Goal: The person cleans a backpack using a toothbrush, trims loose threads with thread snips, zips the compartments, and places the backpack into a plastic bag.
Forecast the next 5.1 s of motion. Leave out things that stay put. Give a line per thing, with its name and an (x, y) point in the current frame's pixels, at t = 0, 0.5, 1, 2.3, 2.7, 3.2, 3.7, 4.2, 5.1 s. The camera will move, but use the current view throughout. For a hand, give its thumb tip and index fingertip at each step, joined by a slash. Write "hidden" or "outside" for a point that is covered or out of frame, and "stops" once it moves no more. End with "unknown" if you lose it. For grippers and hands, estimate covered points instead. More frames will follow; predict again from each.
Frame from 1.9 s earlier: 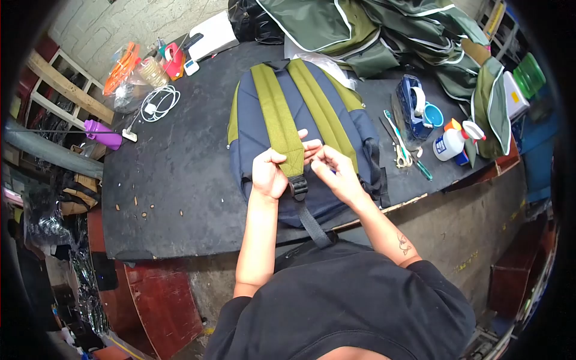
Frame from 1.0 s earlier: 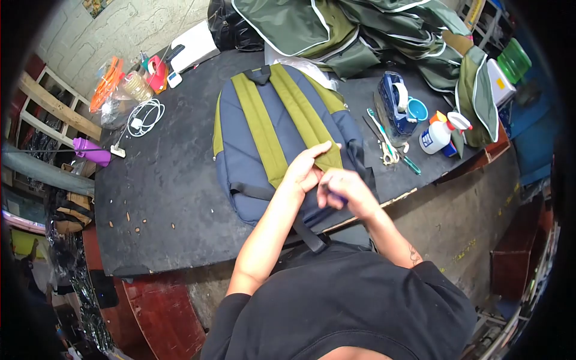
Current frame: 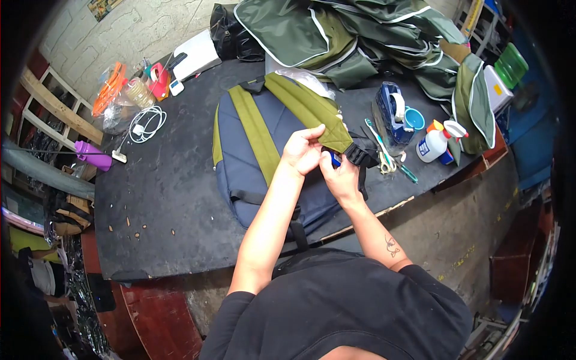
navy and olive green backpack: (288, 157) (287, 155) (287, 156) (283, 160) (280, 157) (274, 155) (279, 167) (289, 176) (288, 163)
blue lighter: (335, 159) (319, 200) (346, 167) (359, 161) (330, 212) (302, 222) (314, 237) (403, 151) hidden
left hand: (319, 124)/(337, 118) (317, 127)/(331, 120) (294, 127)/(314, 123) (298, 121)/(299, 123) (281, 157)/(295, 145) (267, 202)/(263, 181) (264, 130)/(259, 112) (260, 91)/(262, 84) (266, 68)/(276, 62)
right hand: (322, 154)/(329, 139) (310, 201)/(312, 188) (326, 167)/(333, 152) (343, 166)/(340, 161) (320, 222)/(315, 206) (301, 229)/(294, 210) (308, 250)/(300, 235) (399, 160)/(406, 147) (416, 162)/(418, 157)

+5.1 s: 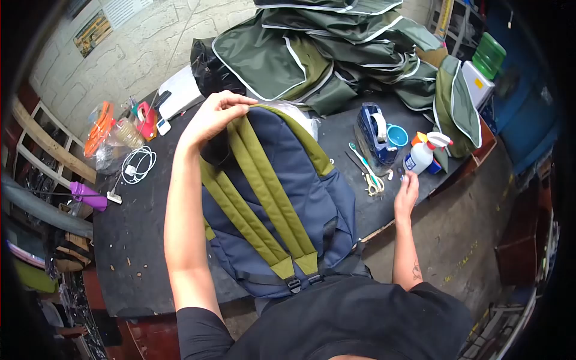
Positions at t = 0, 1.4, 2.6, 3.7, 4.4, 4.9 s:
navy and olive green backpack: (275, 202) (281, 204) (281, 191) (283, 197) (288, 204) (273, 198)
teal thread snips: hidden hidden (314, 108) hidden (391, 197) hidden
left hand: (244, 112)/(253, 105) (275, 108)/(271, 114) (209, 128)/(211, 128) (217, 121)/(217, 127) (164, 309)/(155, 308) (302, 255)/(290, 237)
right hand: (403, 179)/(404, 174) (286, 127)/(284, 116) (299, 117)/(297, 107) unknown

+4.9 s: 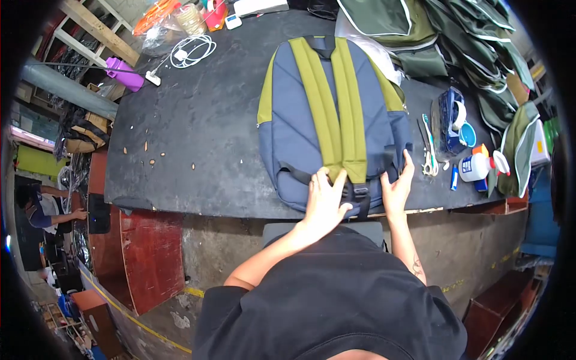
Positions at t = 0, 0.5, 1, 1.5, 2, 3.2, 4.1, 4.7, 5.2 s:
navy and olive green backpack: (334, 128) (334, 126) (335, 129) (335, 129) (329, 117) (322, 112) stops
white and teal toothbrush: (429, 138) (429, 138) (429, 138) (429, 138) (430, 132) (478, 145) (464, 155) (360, 150) (342, 160)
left hand: (344, 198)/(342, 174) (342, 194)/(339, 164) (196, 142)/(191, 131) (250, 150)/(247, 139) (317, 192)/(328, 158) unknown
right hand: (384, 171)/(407, 151) (377, 181)/(395, 166) (445, 147)/(449, 135) (431, 153)/(435, 148) (420, 148)/(422, 148) (485, 151)/(485, 149) (456, 171)/(464, 161) (378, 159)/(371, 147) (350, 170)/(346, 157)

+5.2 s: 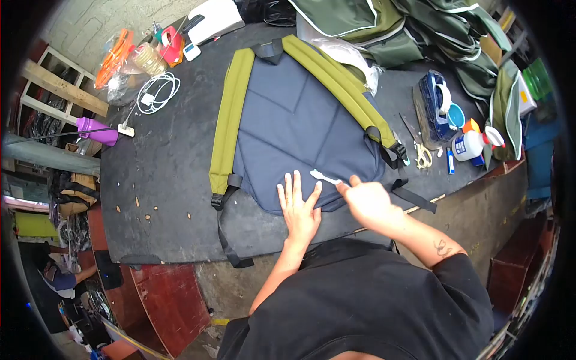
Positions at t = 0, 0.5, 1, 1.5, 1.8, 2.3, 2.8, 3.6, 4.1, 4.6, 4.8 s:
white and teal toothbrush: (336, 183) (309, 132) (346, 71) (353, 113) (356, 108) (355, 107) (328, 75) (321, 75) (324, 118) (259, 91) (260, 97)
left hand: (314, 207)/(322, 183) (315, 206)/(322, 182) (333, 196)/(329, 175) (368, 181)/(366, 156) stops
right hand: (346, 190)/(339, 177) (312, 144)/(313, 135) (356, 84)/(352, 73) (357, 125)/(357, 118) (360, 120)/(360, 114) (365, 113)/(362, 110) (333, 75)/(331, 68) (333, 76)/(329, 78) (339, 132)/(331, 117) (265, 98)/(265, 92) (258, 95)/(260, 92)

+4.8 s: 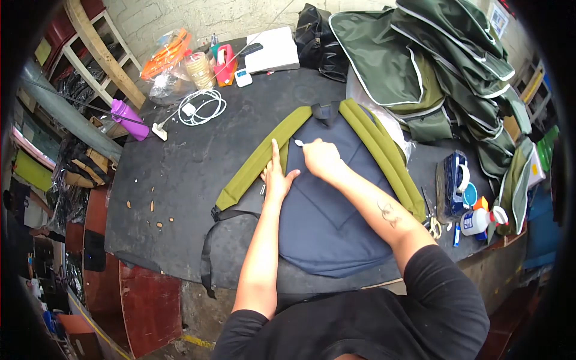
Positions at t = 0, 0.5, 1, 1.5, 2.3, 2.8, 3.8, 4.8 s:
navy and olive green backpack: (337, 189) (334, 192) (335, 196) (337, 201) (337, 163) (324, 190) (312, 214) (326, 240)
white and teal toothbrush: (305, 147) (313, 186) (311, 192) (411, 174) (347, 245) (390, 192) (324, 195) (394, 174)
left hand: (297, 172)/(271, 139) (257, 154)/(269, 140) (270, 161)/(273, 148) outside outside (322, 206)/(320, 195) (302, 200)/(300, 195) (354, 226)/(367, 201)
right hand: (305, 145)/(306, 142) (322, 185)/(321, 186) (321, 192)/(317, 185) (404, 183)/(406, 179) (359, 218)/(354, 207) (364, 222)/(364, 215) (323, 217)/(329, 214) (381, 178)/(385, 178)

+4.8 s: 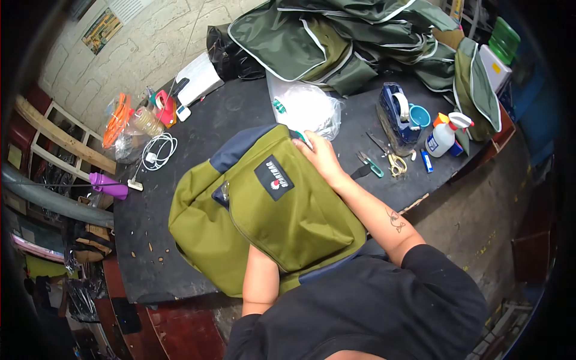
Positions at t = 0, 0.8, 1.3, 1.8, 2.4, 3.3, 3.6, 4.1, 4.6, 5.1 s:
navy and olive green backpack: (268, 211) (286, 221) (273, 211) (270, 212) (288, 204) (288, 210) (284, 210) (283, 210) stops
white and teal toothbrush: (295, 131) (252, 123) (340, 106) (338, 107) (379, 138) stops
teal thread snips: (371, 165) hidden hidden hidden (365, 159) (342, 150) (313, 151) (330, 139) (312, 137) (311, 133)
left hand: (272, 188)/(280, 165) (281, 206)/(302, 188) (304, 243)/(308, 233) (273, 208)/(289, 196) (242, 186)/(249, 185) (292, 137)/(292, 140) stops
right hand: (293, 141)/(302, 139) (262, 153)/(271, 147) (320, 148)/(325, 142) (321, 139)/(329, 138) (371, 159)/(376, 149) (338, 147)/(343, 136) (316, 156)/(320, 146) (315, 145)/(315, 135) (303, 140)/(304, 135) (302, 138)/(303, 132)

